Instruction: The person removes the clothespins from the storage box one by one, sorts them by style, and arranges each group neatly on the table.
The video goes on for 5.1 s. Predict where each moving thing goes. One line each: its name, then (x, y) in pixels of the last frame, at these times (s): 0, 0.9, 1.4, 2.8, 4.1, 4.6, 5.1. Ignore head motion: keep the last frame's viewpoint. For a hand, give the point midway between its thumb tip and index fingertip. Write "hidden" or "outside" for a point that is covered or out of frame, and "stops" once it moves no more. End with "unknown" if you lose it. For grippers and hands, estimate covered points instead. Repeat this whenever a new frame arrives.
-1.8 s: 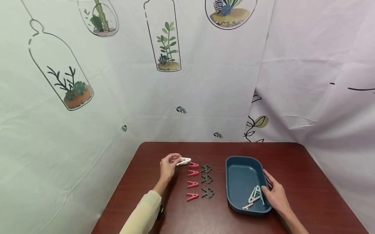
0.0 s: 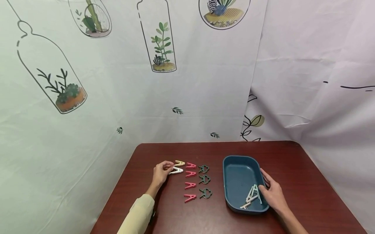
left hand: (170, 169) (168, 166) (176, 155) (232, 156) (254, 189) stops

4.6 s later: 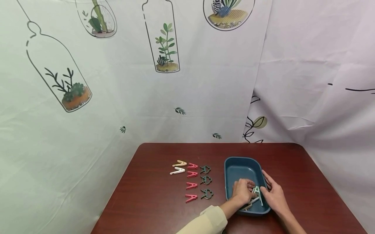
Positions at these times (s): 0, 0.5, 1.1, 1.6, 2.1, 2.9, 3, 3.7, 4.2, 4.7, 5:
mint green clothespin: (257, 193) (257, 191) (257, 188) (257, 185) (257, 183) (255, 180) (255, 180) (252, 175) (246, 168) (233, 160) (218, 155)
left hand: (257, 193) (256, 191) (254, 187) (254, 183) (255, 180) (252, 176) (252, 175) (249, 170) (242, 163) (229, 155) (214, 151)

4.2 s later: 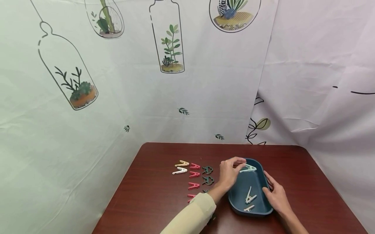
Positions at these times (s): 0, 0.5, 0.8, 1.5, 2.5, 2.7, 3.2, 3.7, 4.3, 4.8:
mint green clothespin: (249, 169) (236, 161) (221, 156) (194, 158) (183, 176) (182, 178) stops
left hand: (245, 164) (232, 156) (217, 152) (188, 156) (176, 174) (176, 176) (175, 178) (174, 177) (172, 174) (175, 161)

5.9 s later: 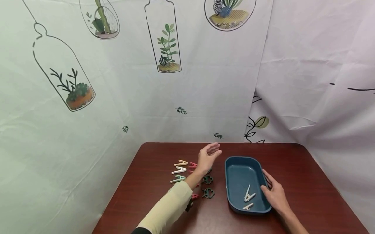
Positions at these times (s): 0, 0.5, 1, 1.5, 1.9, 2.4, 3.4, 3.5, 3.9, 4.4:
left hand: (218, 148) (236, 159) (246, 172) (250, 184) (252, 189) (253, 193) (254, 192) (254, 190) (253, 183) (254, 183)

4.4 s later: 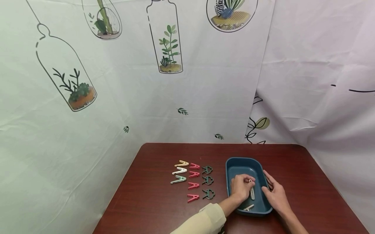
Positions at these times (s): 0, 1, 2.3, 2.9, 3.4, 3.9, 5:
light gray clothespin: (252, 190) (254, 177) (233, 162) (210, 163) (196, 169) (184, 179) (179, 188)
left hand: (255, 184) (253, 171) (227, 161) (204, 163) (187, 171) (174, 182) (170, 193)

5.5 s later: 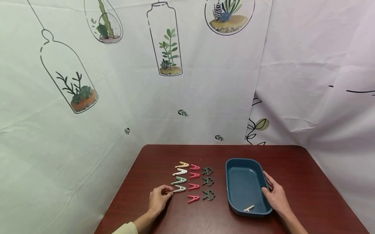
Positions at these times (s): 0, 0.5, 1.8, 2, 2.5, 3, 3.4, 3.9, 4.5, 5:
pale beige clothespin: (249, 209) (249, 209) (249, 209) (249, 209) (249, 209) (249, 209) (250, 208) (255, 206) (255, 202) (256, 195)
left hand: (170, 194) (170, 183) (236, 169) (245, 173) (254, 186) (258, 204) (256, 208) (257, 203) (257, 196) (254, 189)

